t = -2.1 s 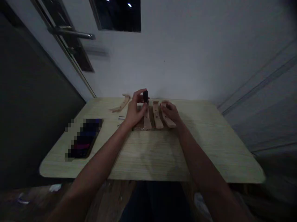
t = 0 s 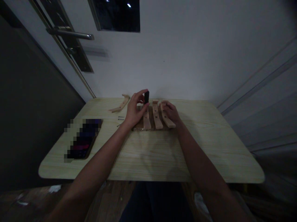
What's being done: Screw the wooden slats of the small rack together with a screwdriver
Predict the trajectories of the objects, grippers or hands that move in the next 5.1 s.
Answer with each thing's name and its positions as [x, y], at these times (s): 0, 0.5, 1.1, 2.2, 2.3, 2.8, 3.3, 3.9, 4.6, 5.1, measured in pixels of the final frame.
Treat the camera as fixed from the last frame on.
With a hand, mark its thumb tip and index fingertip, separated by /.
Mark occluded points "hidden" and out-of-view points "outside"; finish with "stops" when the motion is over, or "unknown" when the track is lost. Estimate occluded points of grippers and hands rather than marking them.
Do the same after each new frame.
right hand: [162, 105]/[162, 108] [165, 104]/[163, 108] [161, 104]/[162, 108] [164, 106]/[163, 108] [164, 106]/[162, 108] [158, 109]/[159, 106] stops

